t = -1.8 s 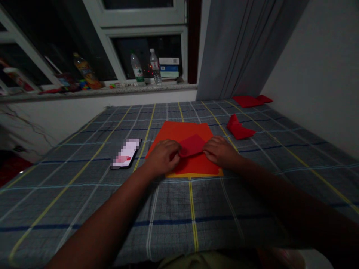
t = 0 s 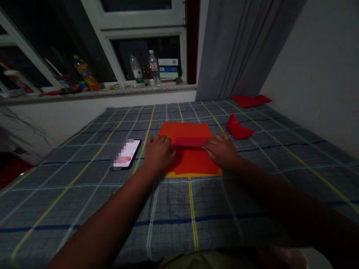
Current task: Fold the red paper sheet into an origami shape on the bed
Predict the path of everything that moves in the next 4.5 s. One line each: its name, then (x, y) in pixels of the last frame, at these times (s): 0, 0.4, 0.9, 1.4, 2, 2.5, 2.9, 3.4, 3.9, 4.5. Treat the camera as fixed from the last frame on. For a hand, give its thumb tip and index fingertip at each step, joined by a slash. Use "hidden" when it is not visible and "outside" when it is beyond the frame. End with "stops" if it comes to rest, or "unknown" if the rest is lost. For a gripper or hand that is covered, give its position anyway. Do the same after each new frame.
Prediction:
left hand: (172, 148)/(170, 147) (186, 154)/(186, 150) (191, 161)/(188, 158) (192, 160)/(190, 160) (179, 152)/(177, 153) (187, 159)/(186, 159) (192, 160)/(189, 159) (186, 158)/(185, 158) (182, 157)/(182, 156) (187, 158)/(189, 155)
right hand: (205, 148)/(203, 148) (201, 152)/(200, 152) (198, 156)/(196, 156) (197, 156)/(196, 157) (211, 144)/(210, 145) (199, 155)/(198, 155) (196, 157)/(197, 157) (204, 148)/(204, 150) (207, 147)/(208, 147) (196, 158)/(197, 159)

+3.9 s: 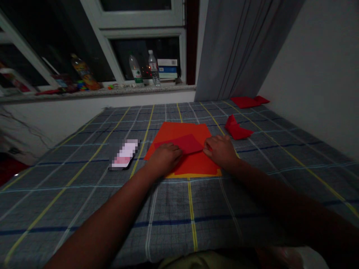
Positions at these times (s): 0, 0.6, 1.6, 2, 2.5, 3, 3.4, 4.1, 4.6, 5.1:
left hand: (181, 157)/(181, 156) (187, 158)/(188, 156) (172, 152)/(170, 150) (186, 159)/(185, 156) (184, 156)/(183, 154) (173, 151)/(171, 149) (170, 149)/(168, 148) (184, 158)/(184, 154) (184, 156)/(185, 154) (174, 146)/(177, 143)
right hand: (206, 147)/(207, 147) (195, 158)/(196, 159) (203, 151)/(200, 151) (195, 157)/(196, 157) (195, 157)/(193, 156) (203, 150)/(199, 148) (204, 148)/(201, 147) (197, 157)/(195, 156) (194, 158)/(191, 155) (202, 149)/(200, 133)

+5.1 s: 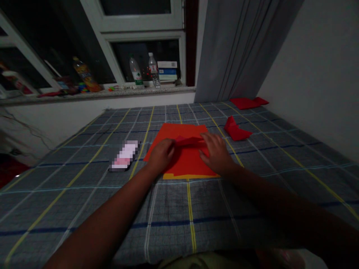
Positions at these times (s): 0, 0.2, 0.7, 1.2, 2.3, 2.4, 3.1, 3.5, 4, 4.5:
red paper sheet: (187, 142) (183, 136) (182, 150) (182, 150) (188, 148) (188, 150) (192, 149) (193, 147) (190, 144) (190, 144)
left hand: (174, 147)/(176, 145) (170, 140)/(169, 139) (175, 149)/(166, 137) (171, 148)/(169, 144) (178, 154)/(182, 150) (180, 155)/(184, 152) (186, 158)/(189, 153) (189, 161)/(191, 154) (186, 156)/(187, 156) (186, 157)/(188, 154)
right hand: (201, 150)/(200, 134) (206, 146)/(211, 124) (192, 166)/(184, 162) (196, 164)/(193, 164) (197, 160)/(192, 156) (197, 158)/(192, 154) (198, 154)/(194, 148) (200, 154)/(196, 152) (198, 153)/(194, 149) (196, 156)/(193, 156)

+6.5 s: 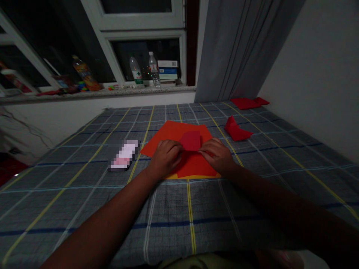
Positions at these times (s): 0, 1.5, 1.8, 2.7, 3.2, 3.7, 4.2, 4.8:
left hand: (182, 154)/(183, 151) (177, 155)/(181, 151) (177, 156)/(180, 153) (177, 156)/(181, 154) (177, 161)/(181, 158) (178, 166)/(183, 165) (181, 163)/(185, 161) (181, 164)/(185, 163)
right hand: (200, 151)/(198, 153) (203, 149)/(201, 150) (201, 151)/(199, 152) (202, 151)/(200, 152) (201, 157)/(200, 158) (201, 161)/(201, 164) (203, 162)/(202, 165) (208, 163)/(202, 167)

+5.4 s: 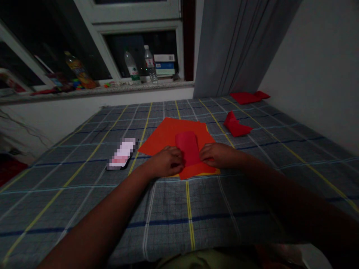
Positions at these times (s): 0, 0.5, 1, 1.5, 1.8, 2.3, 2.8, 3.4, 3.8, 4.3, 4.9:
red paper sheet: (188, 148) (187, 150) (188, 149) (188, 150) (188, 150) (187, 149) (187, 150) (187, 151) (187, 151) (187, 151) (186, 155)
left hand: (182, 169)/(184, 168) (181, 165)/(185, 164) (180, 167)/(184, 165) (181, 166)/(181, 167) (181, 166)/(181, 168) (180, 166)/(181, 167) (180, 167)/(180, 159) (179, 167)/(178, 163) (180, 169)/(178, 161) (180, 169)/(179, 157) (179, 165)/(179, 157)
right hand: (205, 162)/(201, 165) (203, 161)/(202, 165) (202, 161)/(197, 163) (202, 162)/(198, 165) (202, 162)/(198, 165) (202, 162)/(197, 165) (202, 161)/(198, 165) (202, 162)/(199, 165) (201, 162)/(198, 165) (202, 162)/(199, 165) (198, 164)/(196, 165)

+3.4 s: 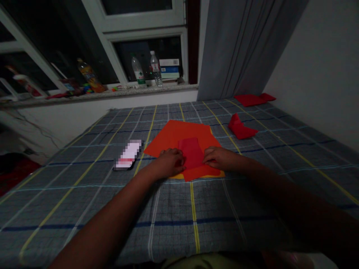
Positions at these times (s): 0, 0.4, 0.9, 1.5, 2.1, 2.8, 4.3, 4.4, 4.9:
left hand: (184, 169)/(182, 164) (184, 171)/(183, 163) (184, 171)/(184, 158) (184, 167)/(183, 159) (184, 168)/(180, 156) (180, 156)/(182, 153) (177, 153)/(177, 151) (178, 154)/(177, 151) (183, 167)/(179, 154)

